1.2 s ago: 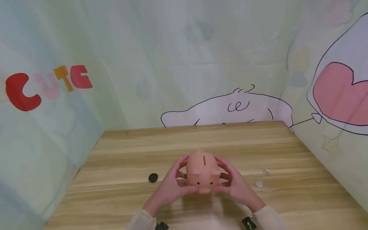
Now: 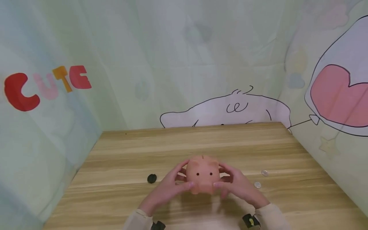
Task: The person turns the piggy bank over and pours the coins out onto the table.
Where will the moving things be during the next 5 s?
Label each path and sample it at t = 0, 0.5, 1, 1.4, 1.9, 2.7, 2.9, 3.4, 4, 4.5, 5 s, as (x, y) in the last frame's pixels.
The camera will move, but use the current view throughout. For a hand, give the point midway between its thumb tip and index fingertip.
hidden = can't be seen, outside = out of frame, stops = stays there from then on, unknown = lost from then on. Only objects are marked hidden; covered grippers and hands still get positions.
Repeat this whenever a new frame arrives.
left hand: (186, 169) (187, 170) (188, 170) (186, 173) (184, 177) (187, 171) (187, 170) (188, 171) (184, 171) (182, 175) (184, 164)
right hand: (205, 170) (204, 169) (204, 170) (206, 175) (208, 179) (204, 171) (204, 170) (204, 172) (209, 174) (206, 174) (204, 167)

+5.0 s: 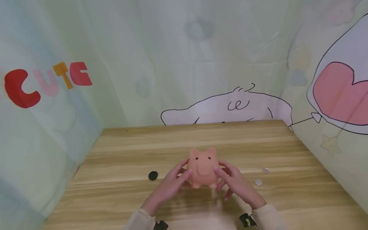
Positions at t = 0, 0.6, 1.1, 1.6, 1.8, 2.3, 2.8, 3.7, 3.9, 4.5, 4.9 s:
pink piggy bank: (203, 168) (203, 170) (204, 172) (204, 181) (204, 181) (203, 175) (204, 171) (203, 175) stops
left hand: (185, 162) (188, 170) (188, 169) (186, 175) (186, 175) (187, 168) (188, 171) (186, 167) (186, 171) (185, 171) (186, 165)
right hand: (206, 165) (207, 170) (206, 170) (208, 176) (208, 176) (206, 171) (207, 170) (207, 169) (208, 172) (207, 172) (205, 169)

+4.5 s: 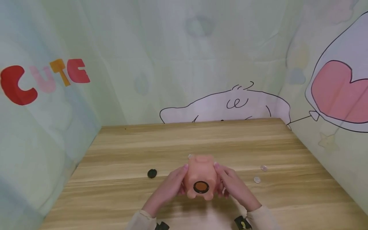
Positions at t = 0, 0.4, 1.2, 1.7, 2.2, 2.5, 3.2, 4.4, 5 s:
pink piggy bank: (201, 176) (201, 174) (202, 173) (204, 171) (201, 172) (201, 173) (205, 170) (201, 170) (202, 189)
left hand: (184, 169) (186, 163) (188, 170) (186, 165) (183, 166) (184, 168) (189, 165) (187, 168) (191, 183)
right hand: (206, 170) (204, 167) (204, 170) (209, 163) (207, 167) (207, 168) (207, 167) (203, 170) (201, 186)

